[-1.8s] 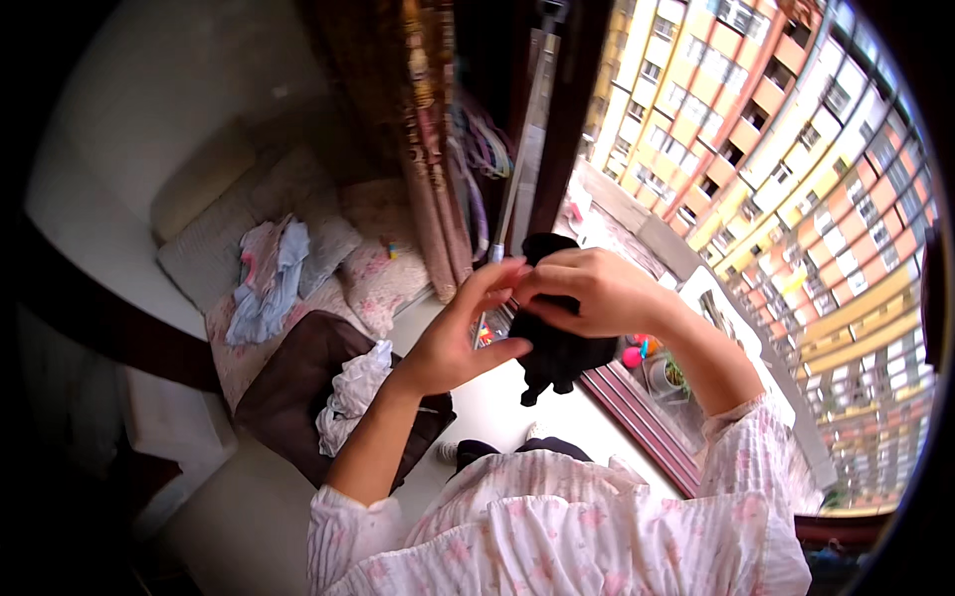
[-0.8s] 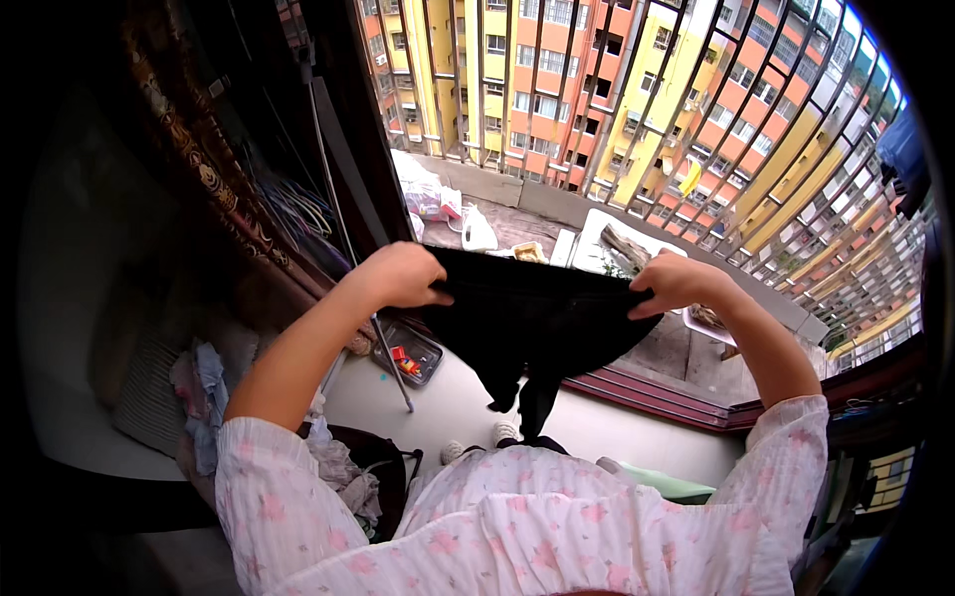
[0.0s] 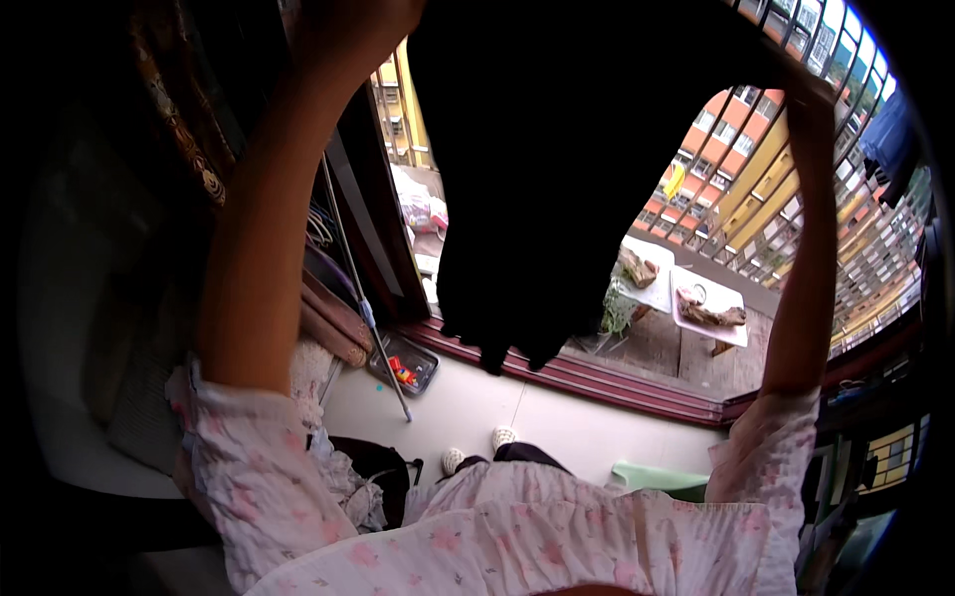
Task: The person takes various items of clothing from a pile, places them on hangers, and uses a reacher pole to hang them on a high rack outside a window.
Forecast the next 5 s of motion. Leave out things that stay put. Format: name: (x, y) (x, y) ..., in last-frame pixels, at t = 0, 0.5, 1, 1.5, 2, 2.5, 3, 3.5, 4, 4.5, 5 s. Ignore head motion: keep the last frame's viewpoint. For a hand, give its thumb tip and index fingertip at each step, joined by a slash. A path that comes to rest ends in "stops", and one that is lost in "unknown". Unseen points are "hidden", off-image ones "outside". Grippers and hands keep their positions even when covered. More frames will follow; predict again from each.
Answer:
black pants: (545, 164) (533, 337) (519, 177) (496, 355) (414, 380) (409, 371) (338, 350) (352, 391) (351, 370) (355, 376) (365, 382)
left hand: (452, 51)/(457, 44) (447, 299)/(449, 290) (437, 125)/(445, 117) (410, 346)/(401, 338) (334, 373)/(326, 362) (348, 366)/(357, 361) (279, 385)/(307, 361) (303, 424)/(321, 408) (301, 404)/(318, 388) (310, 411)/(328, 393) (319, 422)/(333, 404)
right hand: (756, 102)/(744, 79) (633, 318)/(634, 306) (763, 152)/(766, 126) (617, 320)/(618, 310) (531, 360)/(508, 344) (487, 341)/(492, 329) (368, 259)/(364, 254) (326, 244)/(321, 235) (337, 249)/(328, 228) (337, 241)/(327, 221) (320, 257)/(305, 248)

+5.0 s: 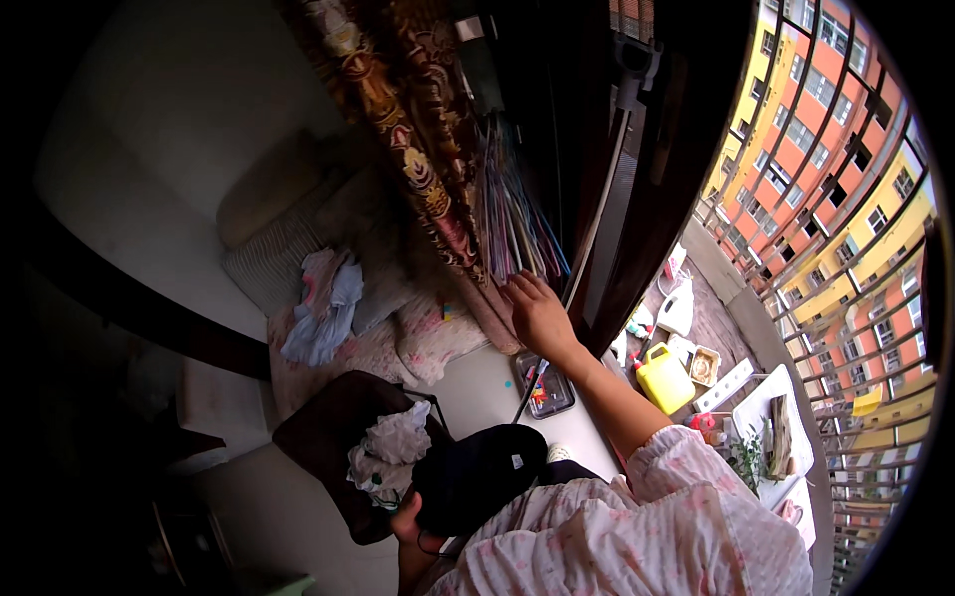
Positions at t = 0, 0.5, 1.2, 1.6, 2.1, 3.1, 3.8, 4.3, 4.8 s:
black pants: (477, 477) (492, 470) (492, 482) (483, 483) (473, 489) (477, 429) (500, 363) (491, 339) (484, 321)
blue wire hanger: hidden hidden hidden hidden hidden (556, 254) (562, 228) (566, 237) (585, 208)
bunch of colorful hangers: (516, 216) (516, 216) (516, 216) (516, 216) (516, 216) (495, 198) (485, 195) (502, 175) (502, 179)
brown patterned curtain: (418, 156) (410, 117) (409, 133) stops
left hand: (408, 492)/(435, 468) (424, 485)/(451, 462) (429, 500)/(446, 478) (427, 499)/(450, 474) (422, 501)/(445, 474) (514, 289)/(493, 260) (509, 251)/(489, 263) (500, 219)/(467, 220) (482, 207)/(460, 195)
right hand: (519, 308)/(508, 287) (532, 316)/(523, 296) (539, 226)/(544, 228) (534, 212)/(539, 215) (535, 199)/(542, 197) (546, 193)/(534, 203) (541, 189)/(543, 185) (552, 202)/(557, 196) (573, 159)/(577, 157)

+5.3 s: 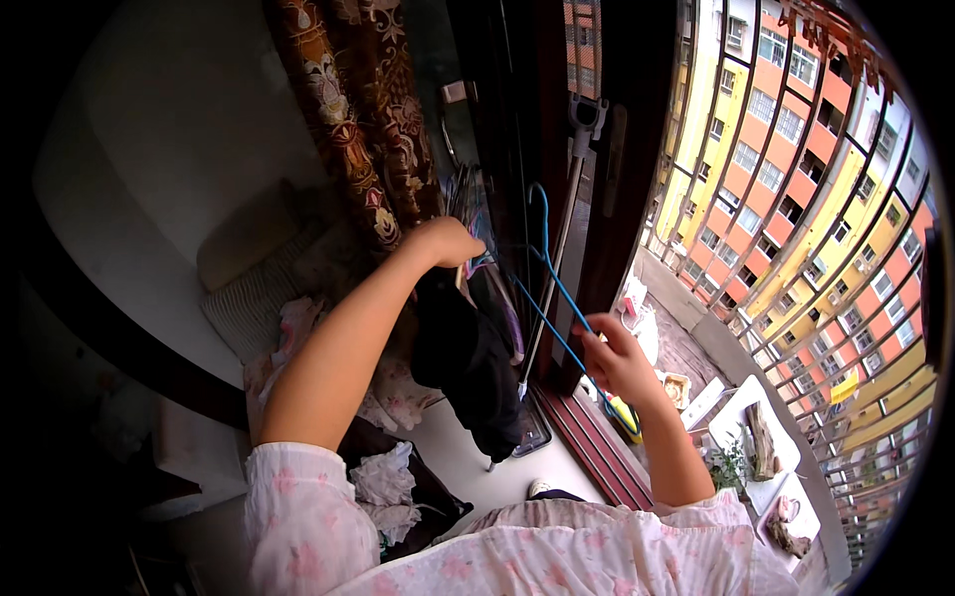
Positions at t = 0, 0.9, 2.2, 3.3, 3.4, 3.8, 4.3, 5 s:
black pants: (467, 365) (482, 442) (551, 522) (563, 514) (562, 515) (552, 516) (585, 499) (592, 478)
blue wire hanger: (567, 313) (703, 429) (658, 511) (665, 510) (667, 511) (695, 505) (709, 553) (747, 473)
bunch of colorful hangers: (472, 216) (489, 401) stops
left hand: (473, 248)/(454, 249) (498, 391)/(516, 362) (553, 420)/(570, 373) (562, 415)/(575, 374) (558, 418)/(573, 377) (555, 423)/(568, 386) (589, 443)/(561, 391) (512, 472)/(543, 468)
right hand: (587, 332)/(577, 332) (720, 481)/(697, 491) (710, 548)/(691, 567) (715, 547)/(694, 566) (717, 548)/(694, 567) (735, 550)/(711, 569) outside (809, 487)/(787, 504)

